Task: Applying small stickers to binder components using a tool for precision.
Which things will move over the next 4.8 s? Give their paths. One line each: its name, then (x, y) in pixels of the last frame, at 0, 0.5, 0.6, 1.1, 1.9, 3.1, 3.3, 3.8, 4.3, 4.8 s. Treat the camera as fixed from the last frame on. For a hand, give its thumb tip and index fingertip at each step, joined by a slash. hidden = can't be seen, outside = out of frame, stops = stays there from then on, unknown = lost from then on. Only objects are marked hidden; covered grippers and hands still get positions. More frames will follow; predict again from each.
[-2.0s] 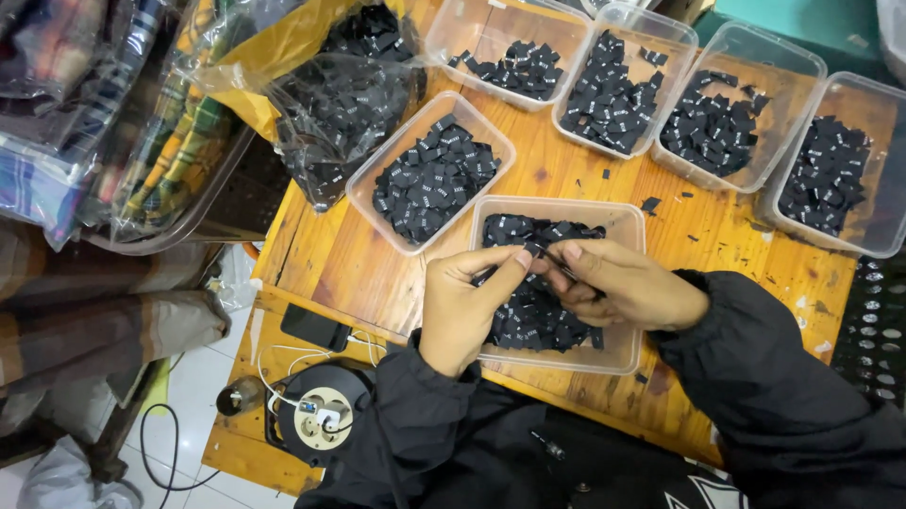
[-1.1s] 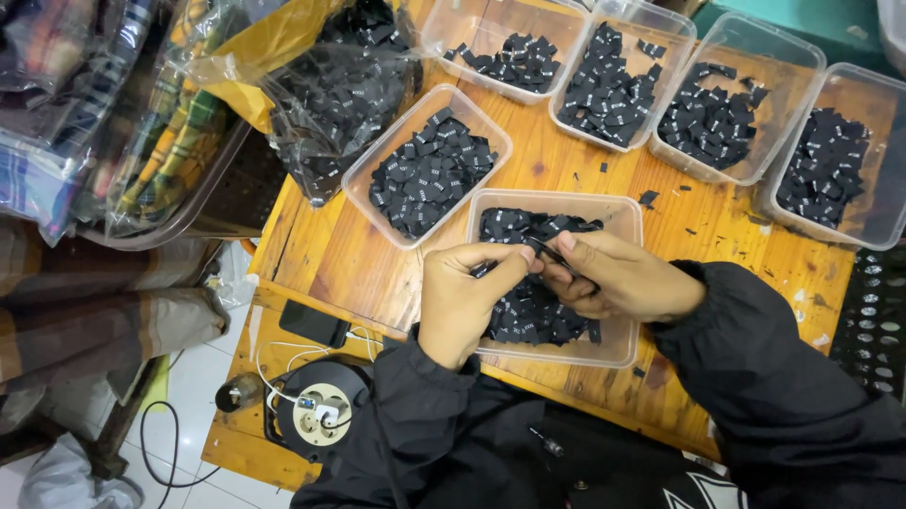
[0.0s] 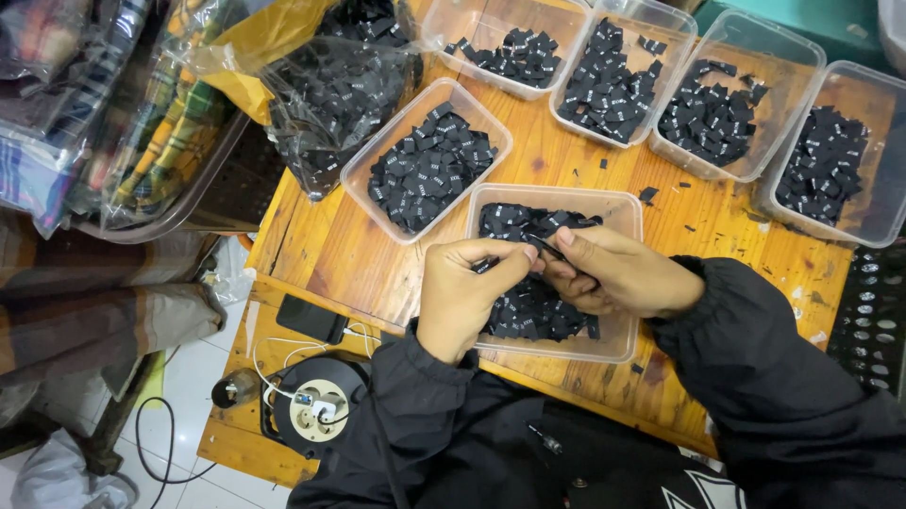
black thread snips: (555, 253) (587, 220) (585, 226) (591, 213) (595, 212) (596, 230) (596, 233) (593, 232) (594, 233) (581, 252)
left hand: (539, 251)/(539, 243) (531, 245)/(538, 237) (525, 246)/(531, 241) (527, 249)/(533, 242) (530, 249)/(539, 243) (549, 265)/(542, 243) (549, 261)/(541, 245) (548, 272)/(541, 262) (557, 278)/(549, 262) (537, 261)/(534, 253)
right hand: (558, 229)/(571, 283) (560, 232)/(544, 233) (544, 247)/(536, 231) (559, 233)/(553, 231) (568, 229)/(559, 233) (552, 251)/(551, 244) (556, 255)/(557, 253) (548, 250)/(544, 246) (553, 250)/(546, 246) (598, 211)/(553, 278)

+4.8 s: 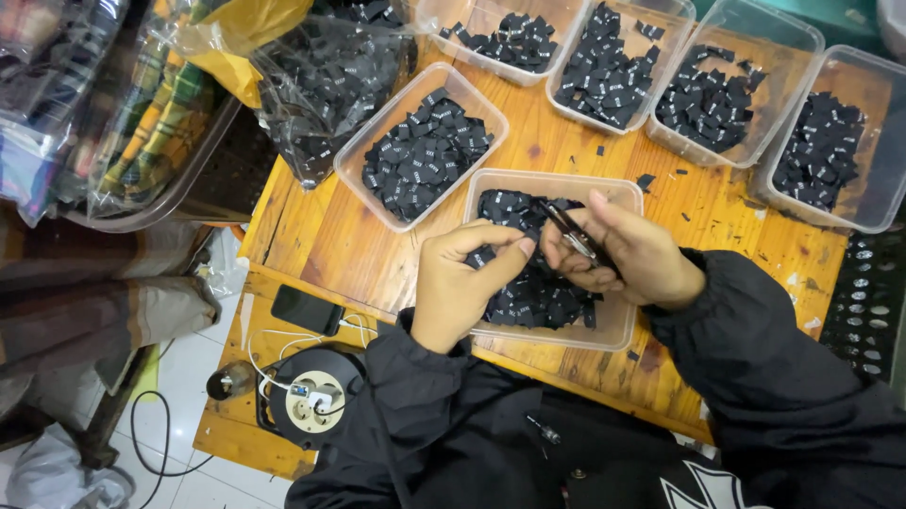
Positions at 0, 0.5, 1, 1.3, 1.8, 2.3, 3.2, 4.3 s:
black thread snips: (578, 236) (564, 242) (561, 241) (559, 239) (559, 240) (557, 241) (593, 205) (814, 188)
small black size label: (531, 239) (540, 237) (540, 233) (541, 233) (540, 234) (540, 236) (548, 228) (733, 172)
left hand: (533, 245)/(530, 237) (541, 243)/(540, 236) (543, 239)/(543, 231) (541, 240)/(541, 229) (543, 239)/(539, 228) (542, 243)/(538, 232) (513, 218)/(543, 230) (520, 240)/(543, 236)
right hand: (594, 194)/(549, 263) (558, 210)/(573, 276) (558, 208)/(573, 269) (557, 209)/(573, 268) (556, 207)/(576, 267) (555, 212)/(577, 267) (559, 227)/(552, 223) (741, 178)/(742, 172)

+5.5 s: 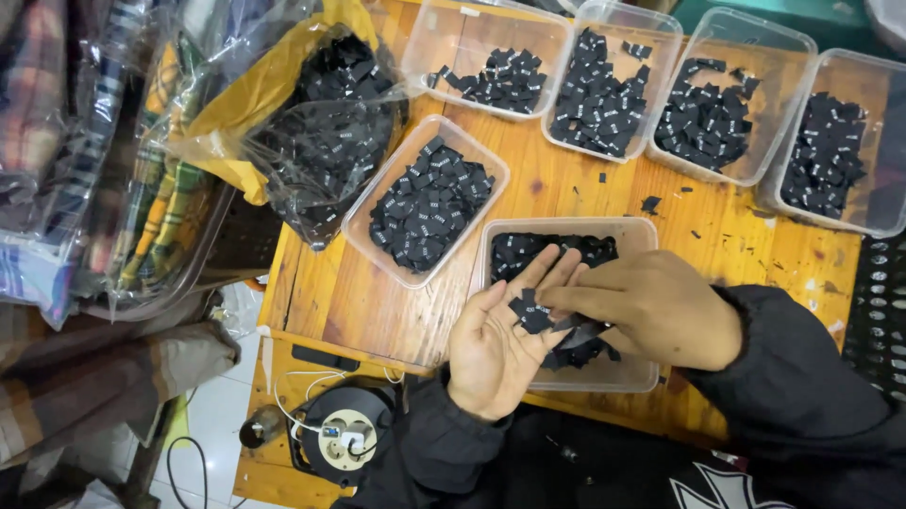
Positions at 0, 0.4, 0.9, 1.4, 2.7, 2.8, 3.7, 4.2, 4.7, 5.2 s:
black thread snips: (573, 320) (610, 277) (602, 271) (585, 271) (614, 248) (614, 244) (571, 276) (568, 274) stops
small black size label: (532, 297) (557, 290) (555, 292) (518, 281) (548, 274) (543, 270) (541, 262) stops
left hand: (503, 282)/(556, 251) (533, 286)/(557, 272) (555, 295)/(554, 287) (520, 285)/(526, 272) (541, 284)/(535, 274) (534, 281)/(530, 274) (535, 273)/(532, 266) stops
right hand: (611, 305)/(548, 300) (566, 293)/(562, 309) (580, 274)/(568, 293) (583, 279)/(561, 307) (567, 269)/(557, 268) (568, 257)/(563, 267) (570, 247)/(572, 305) (570, 247)/(572, 305) (571, 251)/(576, 306) (570, 250)/(580, 306)

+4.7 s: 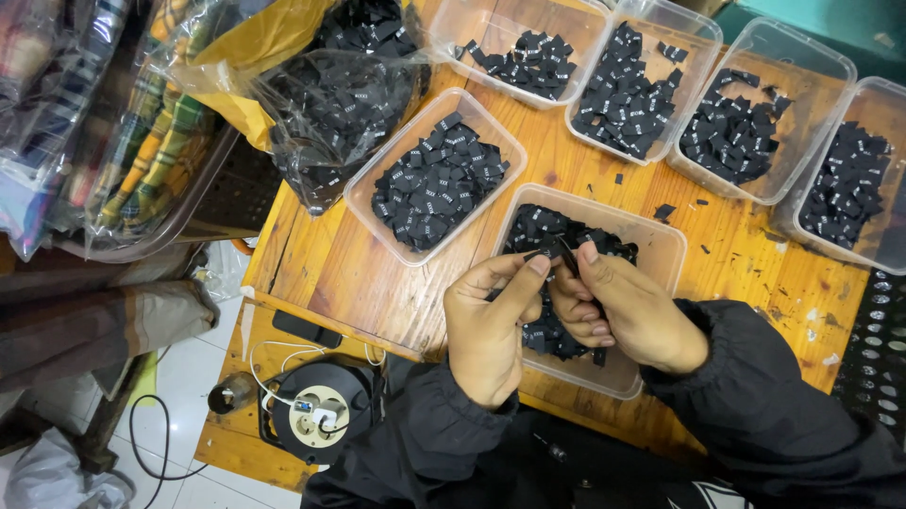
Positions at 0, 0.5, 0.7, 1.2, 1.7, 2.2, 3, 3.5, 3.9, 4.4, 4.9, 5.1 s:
black thread snips: (576, 266) (573, 265) (575, 266) (577, 267) (574, 266) (626, 260) outside (774, 208) (612, 264) (654, 233) (661, 227) (662, 221)
small black size label: (549, 250) (547, 250) (549, 250) (553, 253) (551, 255) (562, 266) (878, 162) hidden hidden hidden hidden hidden
small black size label: hidden hidden hidden hidden hidden hidden hidden hidden (553, 274) (595, 258) (589, 252) (584, 251)
handful of black size labels: hidden hidden hidden hidden hidden hidden (538, 300) (540, 289) (542, 294) (528, 284) (524, 283) (520, 282)
left hand: (544, 261)/(540, 254) (543, 259)/(543, 254) (543, 260)/(542, 256) (545, 265)/(542, 258) (546, 265)/(543, 258) (557, 276)/(559, 265) (505, 252)/(571, 255) (491, 234)/(575, 212) (517, 239)/(588, 218) (593, 275)/(585, 254) (576, 264)/(580, 250) (571, 262)/(574, 251)
right hand: (585, 244)/(582, 301) (584, 243)/(586, 302) (582, 240)/(585, 302) (583, 240)/(585, 302) (586, 240)/(585, 304) (573, 259)/(570, 251) (888, 151)/(898, 158) (739, 212)/(730, 202) (571, 277)/(561, 277) (599, 252)/(593, 256) (604, 240)/(591, 240) (607, 232)/(596, 238)

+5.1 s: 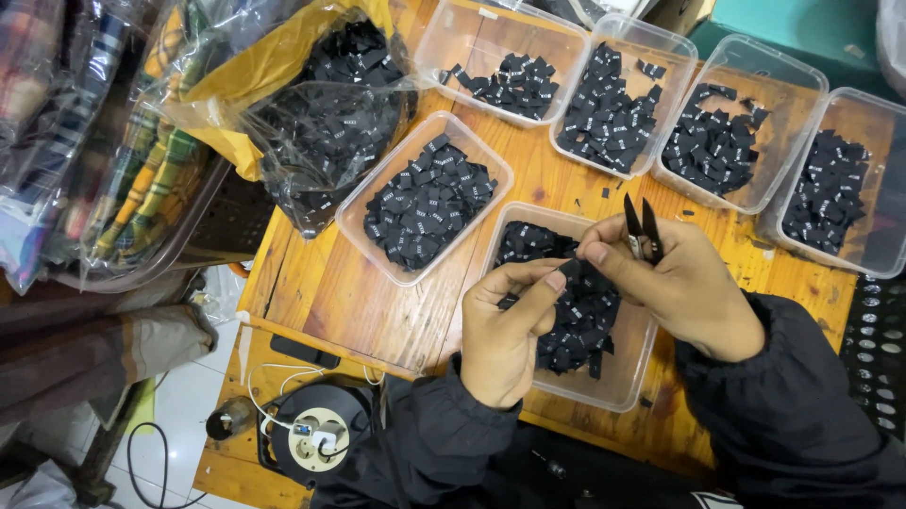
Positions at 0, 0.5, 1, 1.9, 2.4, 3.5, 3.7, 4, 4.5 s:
black thread snips: (643, 236) (588, 267) (581, 271) (581, 271) (607, 255) (635, 239) (635, 243) (635, 245) (646, 243)
left hand: (557, 279)/(559, 268) (552, 269)/(549, 270) (560, 270)/(553, 268) (562, 273)/(554, 268) (554, 275)/(555, 267) (573, 283)/(567, 272) (582, 288)/(570, 277) stops
right hand: (590, 248)/(580, 254) (587, 238)/(595, 300) (579, 237)/(597, 310) (575, 240)/(595, 318) (616, 222)/(580, 283) (588, 252)/(580, 257) (582, 268)/(581, 263) stops

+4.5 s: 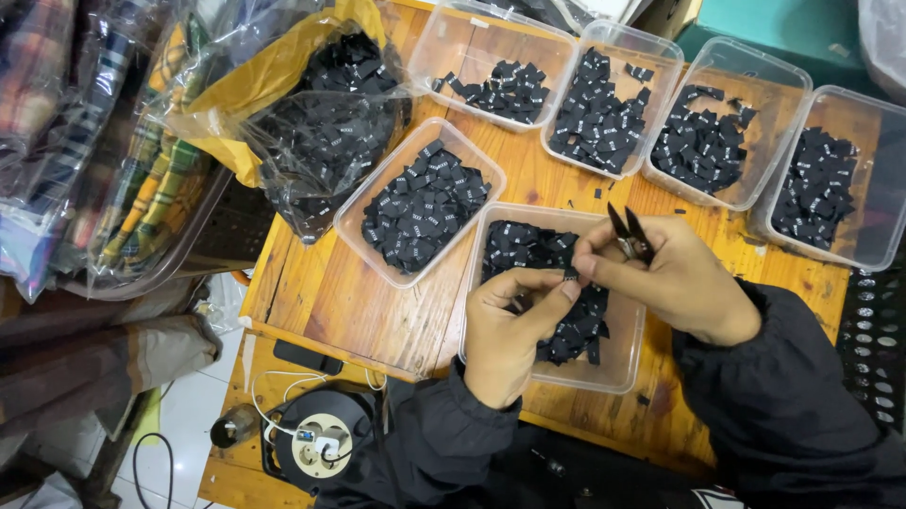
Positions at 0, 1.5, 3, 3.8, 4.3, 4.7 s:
black thread snips: (633, 240) (596, 265) (620, 236) (576, 266) (613, 249) (622, 238)
small black size label: (571, 274) (570, 275) (549, 262) (550, 262) (556, 264) (566, 263)
left hand: (575, 288)/(563, 281) (569, 290)/(563, 287) (552, 276)/(548, 274) (554, 272)/(545, 260) (556, 276)/(554, 264) (540, 278)/(562, 265)
right hand: (577, 262)/(574, 260) (588, 238)/(622, 299) (595, 243)/(579, 269) (570, 238)/(582, 301) (567, 263)/(563, 263) (574, 254)/(569, 252)

